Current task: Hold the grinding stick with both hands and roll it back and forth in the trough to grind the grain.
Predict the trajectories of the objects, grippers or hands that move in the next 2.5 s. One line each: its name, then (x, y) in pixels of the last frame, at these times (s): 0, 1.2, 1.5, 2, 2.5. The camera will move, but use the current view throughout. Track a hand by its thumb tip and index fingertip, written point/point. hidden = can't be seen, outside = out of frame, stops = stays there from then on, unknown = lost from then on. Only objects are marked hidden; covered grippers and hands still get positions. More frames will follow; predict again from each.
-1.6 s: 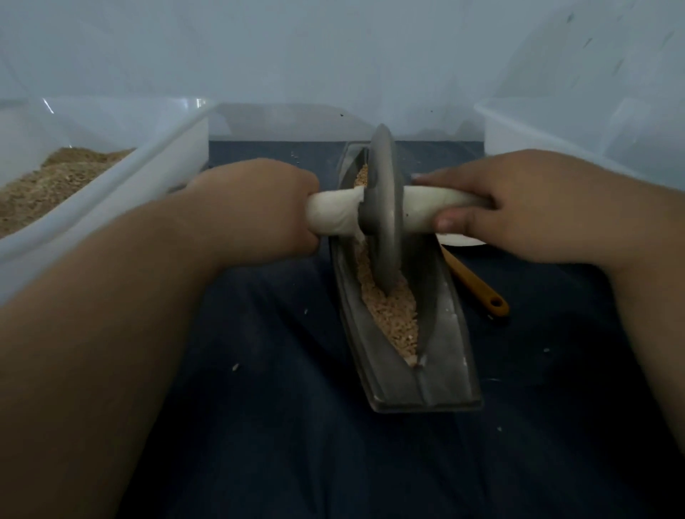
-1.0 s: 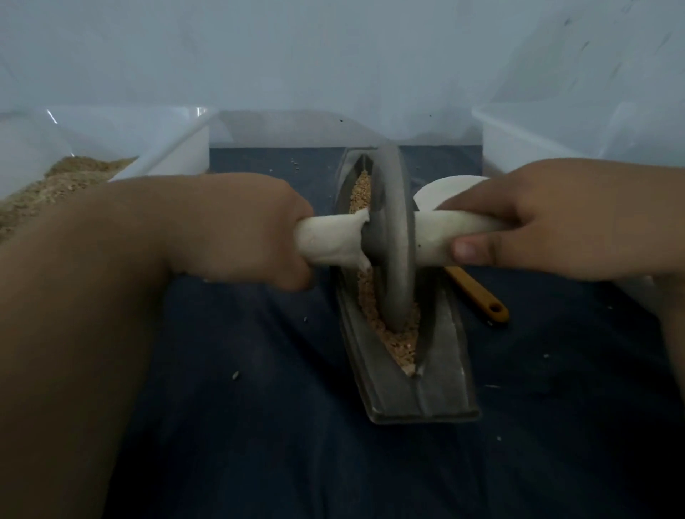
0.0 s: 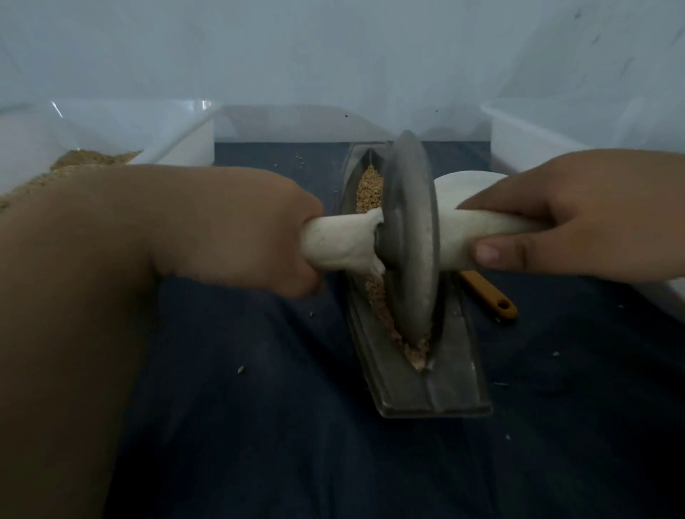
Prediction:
metal grinding wheel with white-wrapped handles: (412, 240) (393, 225) (379, 177) (403, 232) (378, 180)
left hand: (322, 289)/(319, 251) (317, 270)/(307, 252) (319, 186)/(306, 176) (315, 272)/(302, 243) (315, 192)/(307, 176)
right hand: (477, 241)/(441, 227) (463, 232)/(408, 200) (418, 191)/(415, 146) (466, 266)/(436, 239) (473, 192)/(459, 176)

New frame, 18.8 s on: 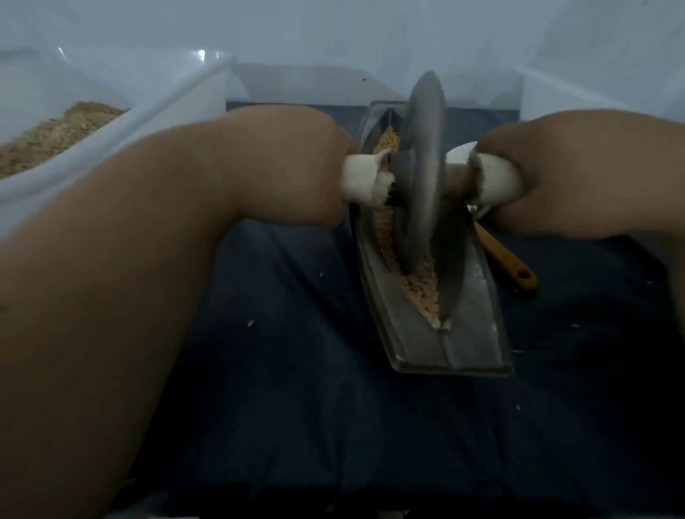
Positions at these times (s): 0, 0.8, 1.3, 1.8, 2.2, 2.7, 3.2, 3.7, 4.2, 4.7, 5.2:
metal grinding wheel with white-wrapped handles: hidden hidden (409, 144) (422, 175) (413, 162) (416, 130) (417, 168) (411, 127) (427, 168) (418, 116) (420, 182)

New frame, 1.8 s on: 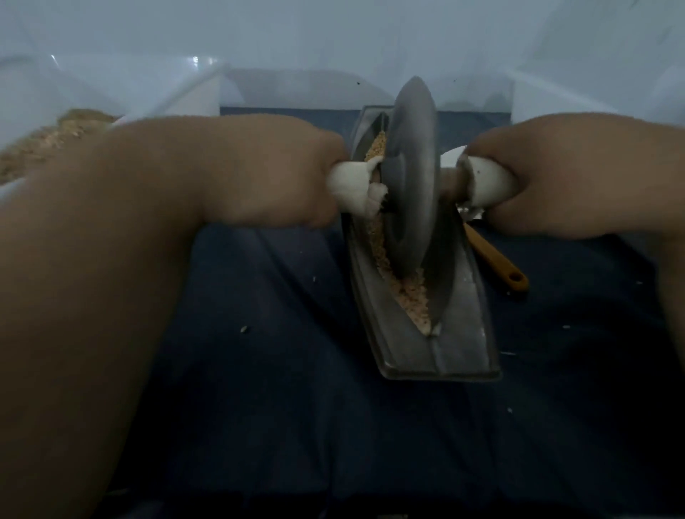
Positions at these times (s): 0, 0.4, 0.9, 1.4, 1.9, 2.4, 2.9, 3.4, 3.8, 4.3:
metal grinding wheel with white-wrapped handles: (413, 180) (404, 167) (407, 134) (408, 172) (402, 132) (418, 172) (409, 121) (410, 187) (399, 137) (407, 179)
left hand: (319, 211)/(322, 191) (320, 208)/(344, 152) (309, 131)/(347, 89) (316, 187)/(347, 152) (307, 129)/(337, 90) (325, 166)/(346, 140) (316, 114)/(339, 64) (315, 196)/(336, 166) (299, 144)/(322, 114) (329, 187)/(312, 185)
right hand: (461, 213)/(461, 196) (474, 192)/(462, 137) (462, 153)/(446, 111) (470, 197)/(450, 152) (474, 157)/(445, 114) (477, 204)/(462, 171) (465, 149)/(453, 97) (494, 220)/(452, 181) (461, 151)/(453, 124) (470, 200)/(431, 155)

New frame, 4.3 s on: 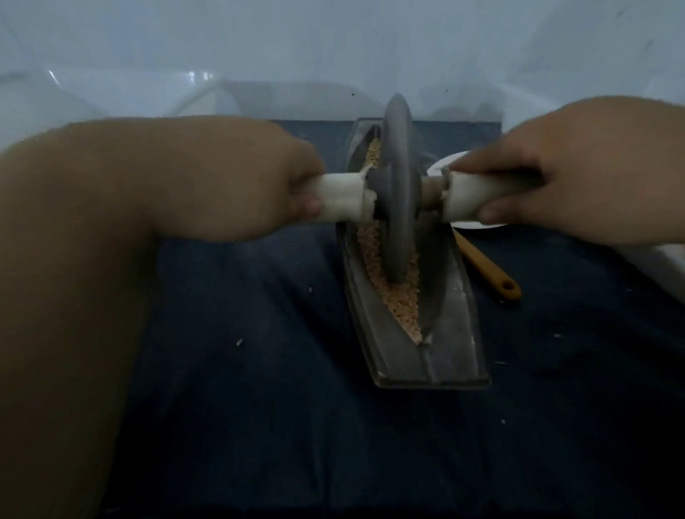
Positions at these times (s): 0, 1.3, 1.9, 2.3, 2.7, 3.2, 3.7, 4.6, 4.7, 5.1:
metal grinding wheel with white-wrapped handles: (399, 193) (391, 167) (404, 197) (392, 148) (406, 204) (386, 142) (402, 203) (402, 200) (402, 200) (398, 136)
left hand: (323, 201)/(306, 199) (332, 147)/(319, 169) (305, 224)/(309, 194) (304, 159)/(311, 131) (308, 242)/(296, 207) (322, 166)/(301, 129) (317, 219)/(308, 193) (313, 226)/(302, 205) (315, 220)/(301, 202) (331, 165)/(326, 99)
right hand: (461, 213)/(423, 169) (445, 173)/(416, 133) (474, 209)/(427, 177) (442, 171)/(426, 148) unknown

